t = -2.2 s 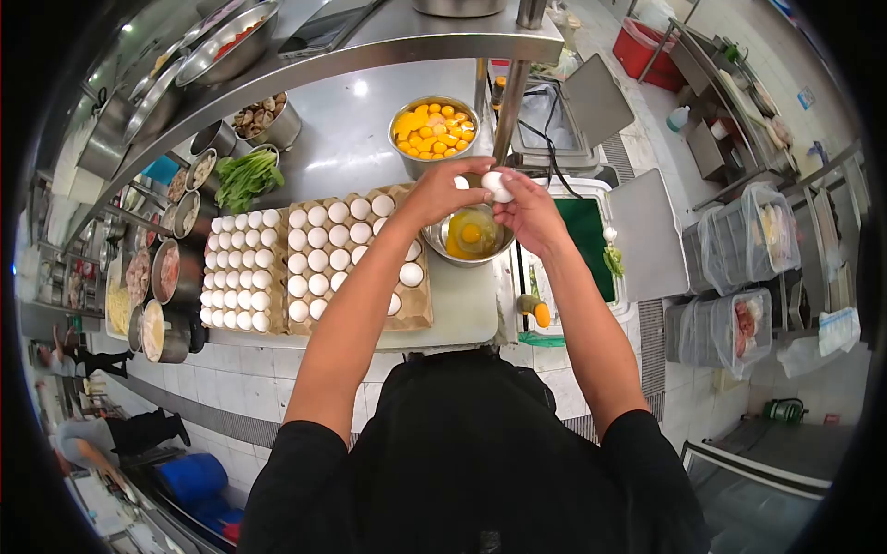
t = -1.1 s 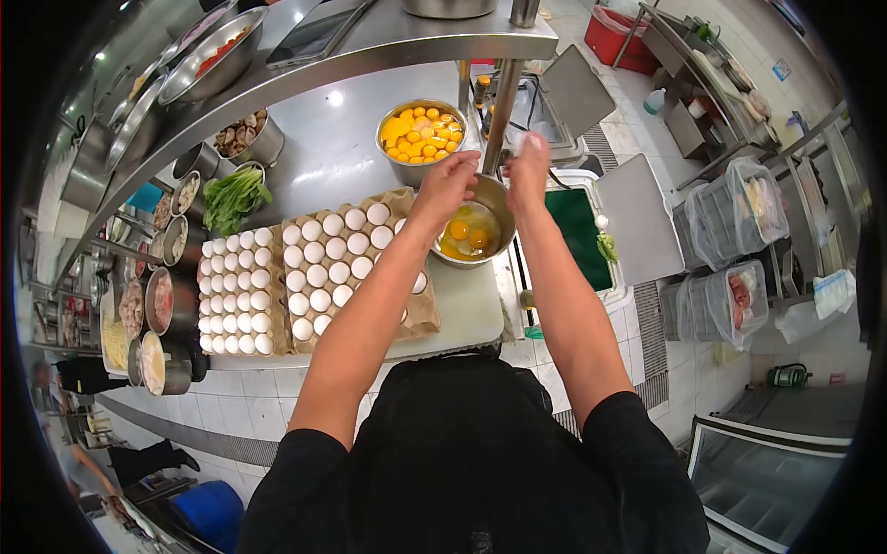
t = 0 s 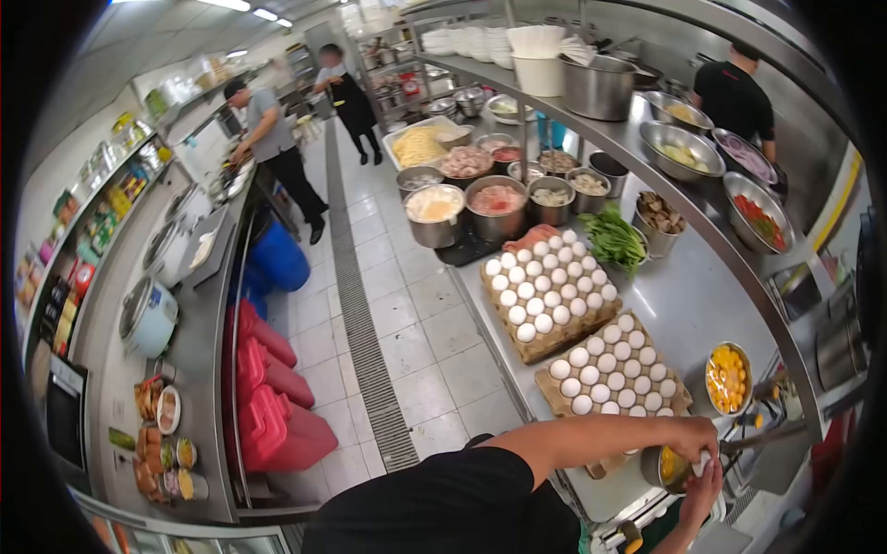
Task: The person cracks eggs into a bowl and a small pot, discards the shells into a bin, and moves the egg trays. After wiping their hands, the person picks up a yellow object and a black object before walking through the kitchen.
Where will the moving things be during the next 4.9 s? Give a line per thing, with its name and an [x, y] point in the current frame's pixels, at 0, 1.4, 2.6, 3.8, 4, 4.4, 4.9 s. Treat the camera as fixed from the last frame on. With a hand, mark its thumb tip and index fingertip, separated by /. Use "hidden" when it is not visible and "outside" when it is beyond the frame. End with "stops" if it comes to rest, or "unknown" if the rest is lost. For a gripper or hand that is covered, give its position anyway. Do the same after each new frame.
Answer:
white paper napkin: [577, 51] [577, 51] [577, 51] [618, 42] [565, 33] [572, 33] [493, 65]
left hand: [694, 460]/[712, 458] [604, 378]/[612, 355] [379, 437]/[377, 433] [346, 260]/[347, 254] [383, 182]/[388, 172] [471, 90]/[480, 84] [489, 64]/[499, 57]
right hand: [712, 459]/[709, 451] [676, 489]/[681, 479] [518, 242]/[521, 233] [635, 26]/[647, 28] [581, 12]/[591, 17] [586, 18]/[596, 16] [521, 77]/[531, 65]

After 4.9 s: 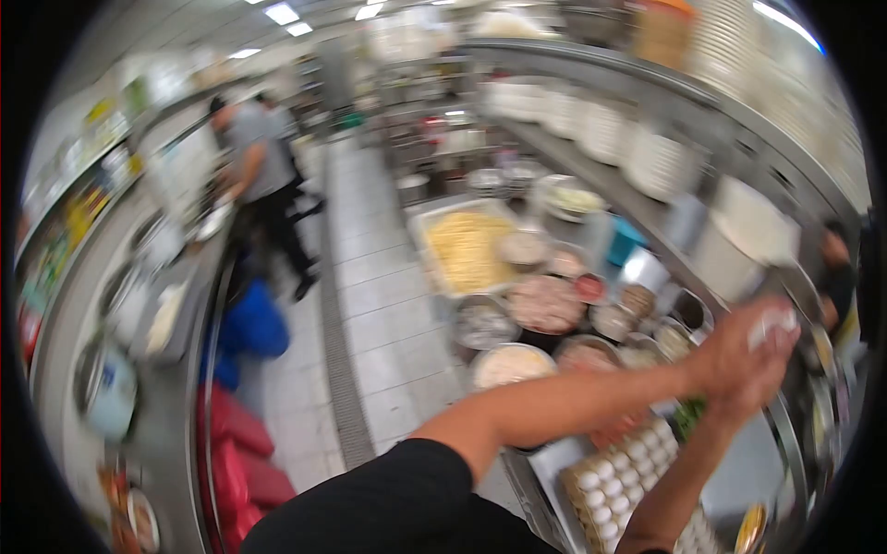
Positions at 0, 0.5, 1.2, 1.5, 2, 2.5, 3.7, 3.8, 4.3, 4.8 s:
white paper napkin: [771, 325] [366, 243] [281, 220] [276, 221] hidden hidden hidden hidden [241, 256] [239, 260]
yellow rectangular case with black end: hidden [192, 247] [192, 247] [192, 247] [192, 247] [191, 248] [243, 240] [243, 240] [237, 242] [235, 246]
left hand: [769, 322]/[769, 296] [354, 243]/[373, 234] [276, 230]/[279, 223] [276, 215]/[272, 207] [219, 243]/[216, 243] [195, 247]/[189, 253] [245, 239]/[248, 245] [245, 239]/[248, 245] [239, 242]/[242, 247] [236, 246]/[240, 252]
right hand: [769, 331]/[776, 304] [382, 266]/[380, 254] [280, 217]/[281, 222] [276, 220]/[272, 223] [252, 228]/[252, 234] [301, 243]/[305, 249] [286, 250]/[291, 253] [286, 250]/[290, 253] [307, 267]/[310, 273] [304, 266]/[303, 267]

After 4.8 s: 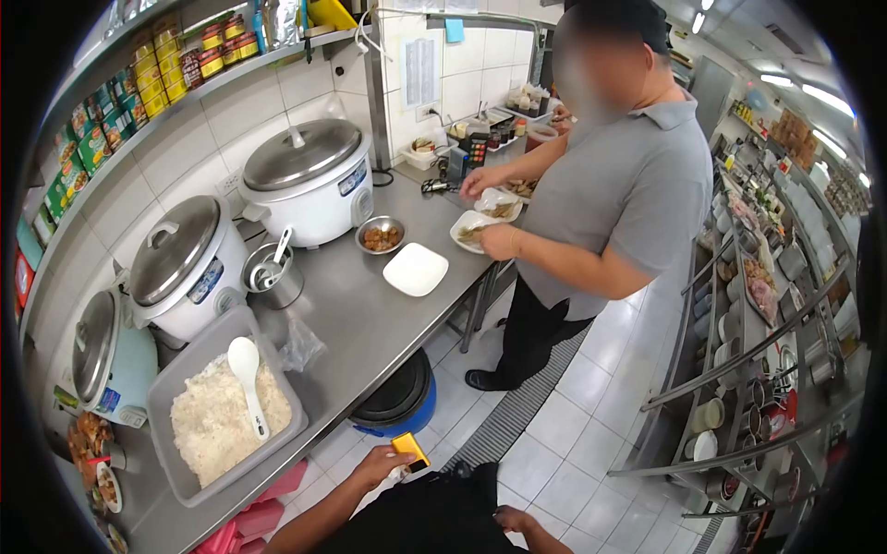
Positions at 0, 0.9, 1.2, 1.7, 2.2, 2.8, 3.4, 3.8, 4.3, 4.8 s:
white paper napkin: [398, 472] [395, 474] [392, 473] [399, 471] [397, 473] [388, 477] [347, 449] [343, 453] [360, 472] [364, 466]
yellow rectangular case with black end: [410, 452] [408, 452] [403, 451] [408, 451] [407, 452] [393, 453] [362, 438] [363, 452] [387, 460] [384, 449]
small black box: hidden hidden hidden hidden hidden [517, 484] [427, 400] [395, 420] [406, 429] [400, 422]
left hand: [414, 454]/[415, 454] [410, 457]/[411, 456] [405, 453]/[408, 454] [411, 452]/[414, 452] [411, 454]/[413, 454] [398, 456]/[401, 454] [365, 449]/[372, 440] [360, 461]/[368, 456] [380, 463]/[391, 458] [378, 445]/[392, 440]
right hand: [492, 521]/[488, 519] [471, 499]/[474, 502] [477, 498]/[480, 501] [482, 499]/[483, 502] [499, 513]/[497, 507] [511, 479]/[514, 472] [436, 404]/[438, 382] [403, 417]/[395, 395] [410, 422]/[401, 408] [399, 413]/[390, 417]

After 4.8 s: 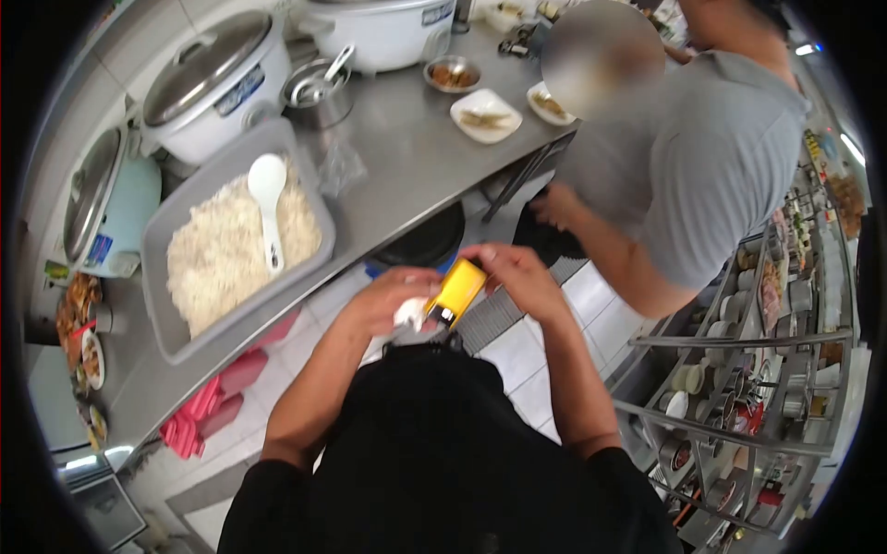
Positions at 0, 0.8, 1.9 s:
white paper napkin: [410, 313] [454, 311] [421, 333]
yellow rectangular case with black end: [456, 292] [506, 333] hidden
left hand: [438, 287]/[449, 285] [470, 321]/[473, 307] [446, 326]/[446, 318]
right hand: [480, 251]/[460, 255] [502, 345]/[491, 328] [489, 393]/[479, 387]

